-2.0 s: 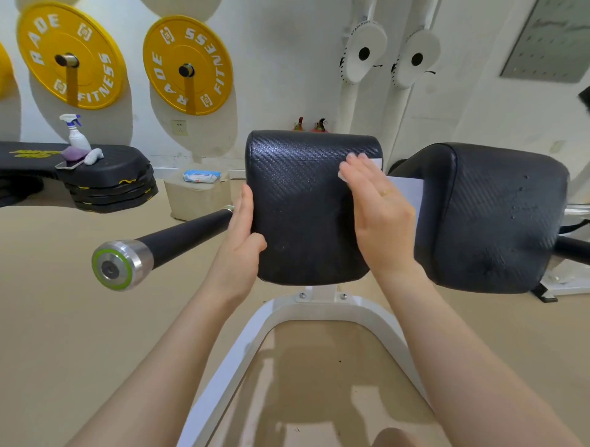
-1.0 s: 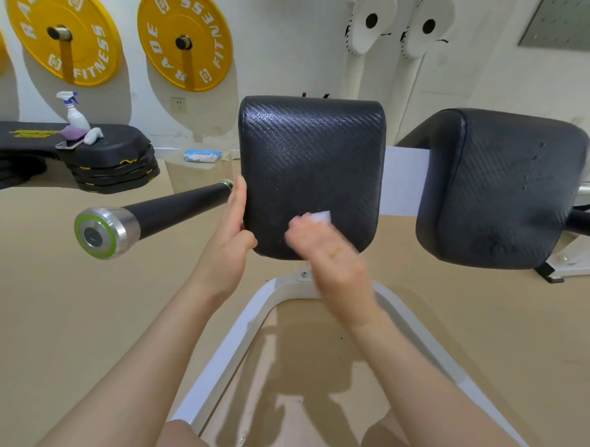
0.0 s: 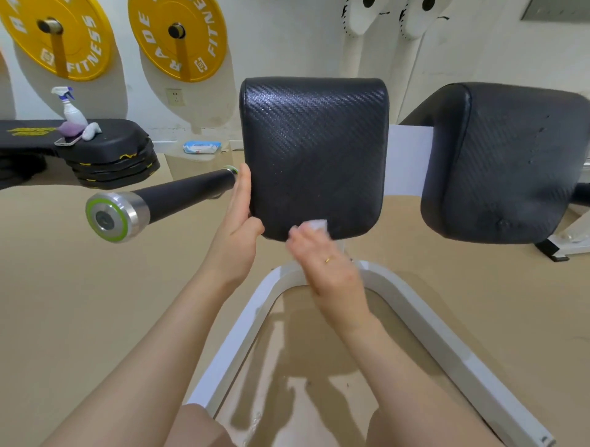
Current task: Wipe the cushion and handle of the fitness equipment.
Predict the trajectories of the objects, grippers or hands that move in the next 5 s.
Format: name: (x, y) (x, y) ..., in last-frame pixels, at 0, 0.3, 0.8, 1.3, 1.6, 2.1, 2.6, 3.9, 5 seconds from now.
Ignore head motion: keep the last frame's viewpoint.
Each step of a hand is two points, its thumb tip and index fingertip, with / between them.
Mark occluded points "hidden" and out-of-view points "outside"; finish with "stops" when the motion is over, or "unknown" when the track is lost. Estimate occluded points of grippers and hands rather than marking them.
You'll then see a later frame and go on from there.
white wet wipe: (315, 227) (366, 199) (346, 167) (318, 121) (294, 82) (234, 16) (247, 110) (285, 147) (359, 121)
left hand: (261, 222)/(248, 163) (252, 207)/(261, 188) (251, 240)/(258, 181) (251, 219)/(251, 178) (250, 133)/(246, 122) (229, 79)/(226, 93) (241, 104)/(252, 111) (271, 114)/(278, 117) (358, 85)/(340, 111)
right hand: (314, 249)/(297, 233) (377, 203)/(368, 193) (269, 260)/(254, 244) (272, 241)/(251, 231) (298, 77)/(272, 58) (241, 2)/(224, 4) (254, 93)/(241, 111) (290, 142)/(278, 151) (367, 124)/(349, 119)

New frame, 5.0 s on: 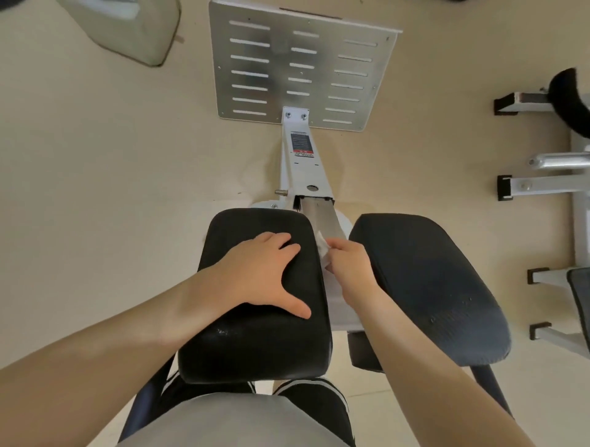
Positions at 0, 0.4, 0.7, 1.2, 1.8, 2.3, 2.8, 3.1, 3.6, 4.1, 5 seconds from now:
white wet wipe: (323, 249) (323, 259) (328, 282) (335, 339) (320, 368) (294, 374) (199, 383) (174, 413) (116, 432) (129, 398) outside
left hand: (311, 308)/(303, 236) (310, 306)/(305, 237) (309, 307)/(298, 236) (301, 356)/(278, 311) (249, 380)/(181, 342) (224, 380)/(191, 345) (162, 408)/(180, 366) (112, 437)/(114, 404) outside (116, 438)/(128, 421) (100, 441)/(118, 420)
right hand: (330, 257)/(312, 244) (326, 268)/(316, 254) (338, 287)/(325, 274) (344, 348)/(332, 324) (330, 378)/(323, 351) (304, 375)/(286, 367) (212, 398)/(215, 377) (188, 416)/(173, 394) outside/(122, 443) (149, 414)/(136, 401) outside/(107, 440)

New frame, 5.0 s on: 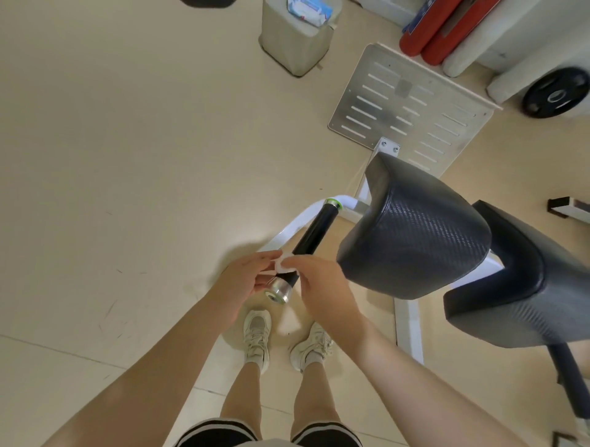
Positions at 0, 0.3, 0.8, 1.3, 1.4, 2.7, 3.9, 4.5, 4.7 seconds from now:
white wet wipe: (284, 265) (323, 228) (311, 293) (530, 318) (577, 332) hidden (534, 225) (527, 221) (486, 209)
left hand: (268, 259)/(283, 252) (281, 269)/(286, 246) (293, 269)/(309, 258) (528, 328)/(538, 290) (579, 355)/outside (525, 221)/(491, 216) (513, 222)/(505, 209) (514, 220)/(480, 197) (518, 224)/(490, 203)
right hand: (300, 266)/(281, 256) (329, 239)/(317, 231) (321, 298)/(308, 296) (544, 327)/(537, 333) outside (530, 197)/(515, 191) (551, 229)/(527, 225) (543, 226)/(519, 218) (497, 212)/(478, 204)

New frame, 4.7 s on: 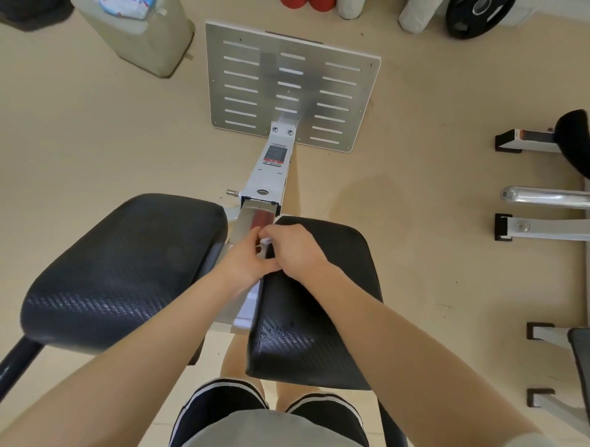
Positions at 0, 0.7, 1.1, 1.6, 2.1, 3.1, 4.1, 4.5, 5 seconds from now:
white wet wipe: (265, 241) (277, 251) (282, 273) (301, 276) (331, 270) (370, 249) (318, 303) (282, 311) (308, 326)
left hand: (289, 259)/(275, 229) (288, 290)/(284, 264) (287, 291)/(282, 262) (292, 292)/(287, 260) (315, 308)/(292, 267) (316, 305)/(281, 249) (256, 280)/(275, 279) (243, 293)/(283, 305) (248, 304)/(290, 319)
right hand: (276, 243)/(261, 234) (290, 248)/(267, 252) (297, 278)/(276, 281) (317, 280)/(291, 279) (348, 276)/(324, 276) (373, 250)/(359, 245) (319, 325)/(300, 297) (268, 329)/(261, 305) (286, 348)/(280, 329)

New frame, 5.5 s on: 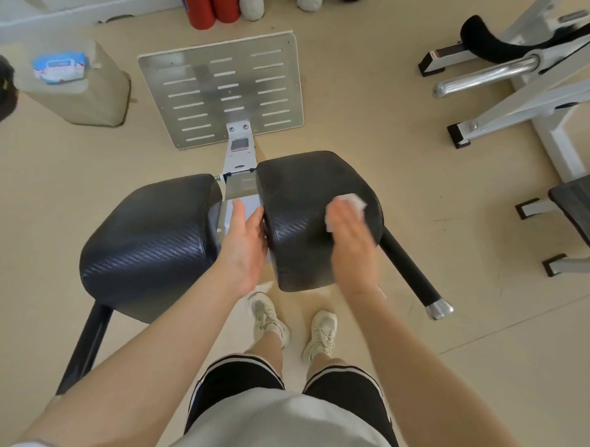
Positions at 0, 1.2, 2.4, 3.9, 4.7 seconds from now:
white wet wipe: (347, 206) (309, 231) (344, 217) (304, 252) (312, 260)
left hand: (244, 196)/(279, 200) (236, 241)/(270, 226) (259, 263)/(272, 235) (262, 286)/(275, 256) (268, 300)/(286, 266)
right hand: (344, 224)/(327, 216) (282, 254)/(294, 225) (328, 232)/(335, 206) (298, 267)/(291, 250) (311, 268)/(307, 261)

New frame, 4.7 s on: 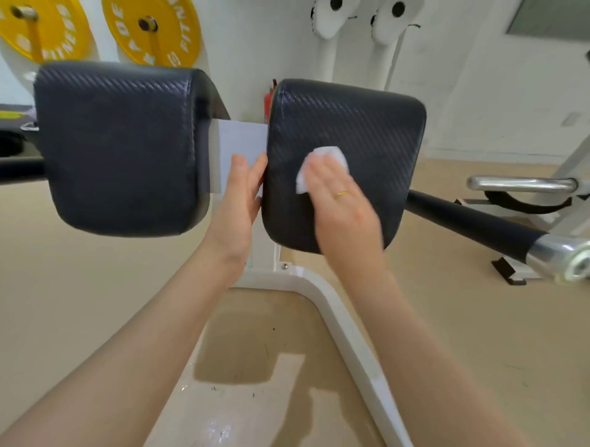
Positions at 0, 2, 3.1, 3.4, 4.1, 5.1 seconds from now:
white wet wipe: (322, 166) (344, 175) (287, 209) (389, 230) (321, 145) (280, 120)
left hand: (243, 154)/(284, 148) (252, 153)/(263, 146) (213, 186)/(270, 190) (234, 204)/(268, 193) (251, 121)/(270, 114) (273, 74)/(280, 89)
right hand: (317, 193)/(315, 165) (302, 204)/(326, 157) (267, 247)/(259, 211) (371, 251)/(375, 215) (324, 149)/(324, 122) (295, 103)/(274, 122)

